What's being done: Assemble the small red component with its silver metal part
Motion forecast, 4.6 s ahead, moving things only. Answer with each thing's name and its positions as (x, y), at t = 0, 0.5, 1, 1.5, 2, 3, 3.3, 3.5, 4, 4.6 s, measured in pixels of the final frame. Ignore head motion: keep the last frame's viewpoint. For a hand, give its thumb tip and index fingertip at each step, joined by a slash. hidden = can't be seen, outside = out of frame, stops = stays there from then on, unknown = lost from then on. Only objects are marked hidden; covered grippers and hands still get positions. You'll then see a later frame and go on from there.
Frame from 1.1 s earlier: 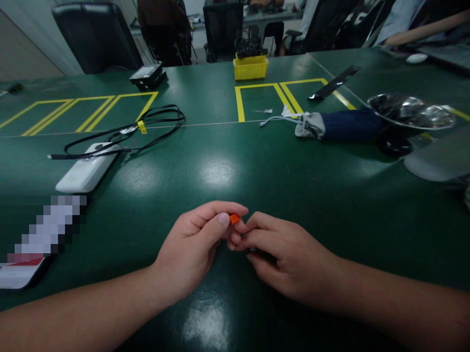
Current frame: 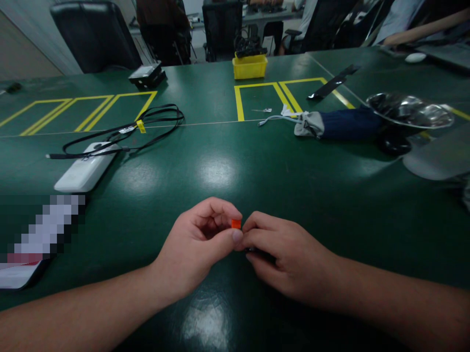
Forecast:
small orange-red plastic cap: (236, 224) (240, 226) (242, 232) (240, 226) (238, 221) (238, 221) (239, 224) (238, 221) (237, 223) (245, 220)
left hand: (242, 235)/(238, 221) (244, 235)/(241, 226) (239, 231)/(243, 237) (236, 222)/(234, 216) (219, 201)/(240, 213) (235, 224)/(234, 214) (239, 227)/(242, 216) (239, 227)/(239, 218) (240, 230)/(236, 221) (235, 222)/(249, 211)

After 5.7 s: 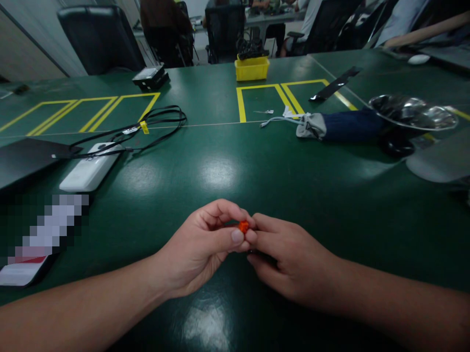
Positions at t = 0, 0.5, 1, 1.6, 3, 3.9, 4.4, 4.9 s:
small orange-red plastic cap: (244, 227) (242, 223) (243, 227) (244, 227) (233, 216) (222, 240) stops
left hand: (245, 236)/(242, 219) (237, 225)/(246, 212) (240, 230)/(243, 220) (242, 232)/(249, 213) (233, 220)/(234, 207) (251, 237)/(252, 223) (247, 238)/(254, 219) (250, 243)/(257, 226)
right hand: (255, 258)/(242, 255) (255, 258)/(243, 257) (255, 257)/(241, 256) (254, 258)/(239, 256) (260, 246)/(243, 241) (265, 238)/(263, 235) (257, 241)/(248, 241) (257, 241)/(246, 247)

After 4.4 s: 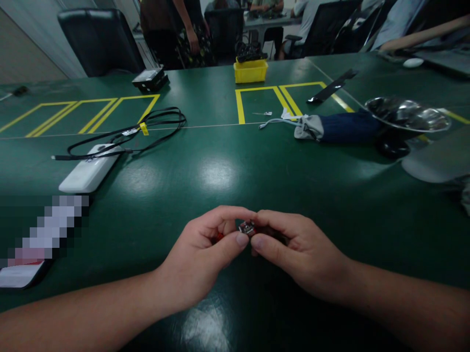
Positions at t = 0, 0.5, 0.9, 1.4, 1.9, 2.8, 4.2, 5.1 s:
small red-black switch with silver metal bracket: (248, 229) (250, 234) (252, 238) (248, 231) (249, 238) (252, 234) (249, 231) (252, 226)
left hand: (246, 237)/(253, 219) (248, 243)/(255, 225) (249, 244)/(259, 230) (246, 242)/(251, 224) (249, 249)/(252, 228) (248, 242)/(240, 243) (251, 244)/(243, 224) (249, 236)/(249, 226)
right hand: (255, 241)/(247, 240) (256, 240)/(245, 246) (253, 243)/(239, 234) (258, 239)/(249, 245) (258, 237)/(246, 245) (259, 233)/(246, 235) (262, 239)/(251, 226) (260, 233)/(250, 219)

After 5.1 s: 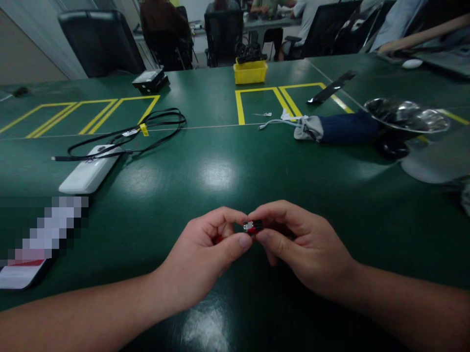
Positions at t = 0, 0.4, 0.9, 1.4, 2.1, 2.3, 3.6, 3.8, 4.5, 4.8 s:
left hand: (249, 237)/(249, 227) (252, 244)/(257, 245) (239, 229)/(240, 259) (247, 235)/(255, 235) (242, 226)/(252, 230) (245, 231)/(249, 237) (248, 244)/(246, 227) (241, 233)/(245, 230) (242, 229)/(243, 238) (242, 228)/(238, 242)
right hand: (260, 234)/(250, 221) (260, 234)/(250, 226) (260, 232)/(246, 223) (259, 232)/(250, 226) (260, 235)/(251, 227) (259, 238)/(253, 233) (263, 238)/(253, 230) (261, 238)/(252, 227) (258, 241)/(247, 211) (258, 239)/(244, 217)

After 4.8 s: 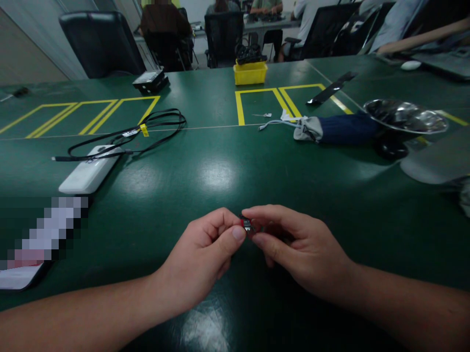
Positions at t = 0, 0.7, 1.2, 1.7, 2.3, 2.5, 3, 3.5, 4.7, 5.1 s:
small red-black switch with silver metal bracket: (247, 225) (253, 231) (249, 226) (249, 231) (248, 226) (248, 230) (253, 231) (253, 230) (251, 237) (254, 233)
left hand: (241, 228)/(238, 242) (252, 239)/(247, 241) (244, 230)/(244, 242) (245, 236)/(244, 250) (249, 237)/(246, 243) (247, 236)/(240, 253) (244, 236)/(243, 249) (245, 235)/(247, 229) (246, 236)/(246, 253) (247, 244)/(250, 267)
right hand: (257, 239)/(244, 217) (261, 233)/(248, 229) (259, 239)/(248, 221) (258, 233)/(252, 228) (258, 245)/(246, 228) (258, 247)/(244, 218) (259, 240)/(245, 224) (259, 238)/(247, 223) (259, 246)/(249, 232) (257, 244)/(246, 236)

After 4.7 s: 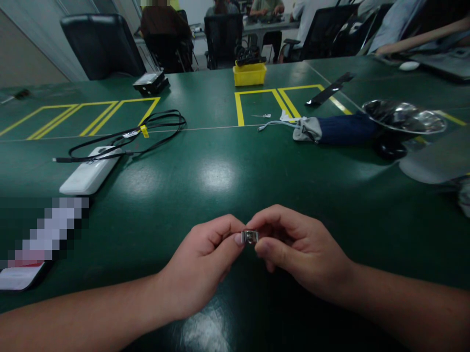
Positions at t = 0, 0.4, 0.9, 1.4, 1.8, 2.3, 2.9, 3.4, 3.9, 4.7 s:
small orange-red plastic cap: hidden hidden hidden (229, 228) (237, 226) (238, 223) stops
small red-black switch with silver metal bracket: (250, 237) (253, 233) (254, 227) (260, 219) (256, 215) (254, 216) (259, 220) stops
left hand: (245, 235)/(245, 253) (246, 243)/(250, 267) (237, 242)/(246, 233) (231, 241)/(247, 218) (241, 229)/(246, 218) (243, 228)/(247, 219) (242, 228)/(242, 216) (241, 225)/(241, 217) (243, 227)/(242, 217) (237, 221)/(242, 217)
right hand: (258, 245)/(248, 232) (256, 244)/(245, 236) (259, 239)/(250, 227) (261, 228)/(259, 217) (268, 225)/(264, 223) (265, 225)/(261, 223) (265, 228)/(263, 221) (265, 224)/(257, 218) (264, 225)/(256, 218) (271, 213)/(256, 212)

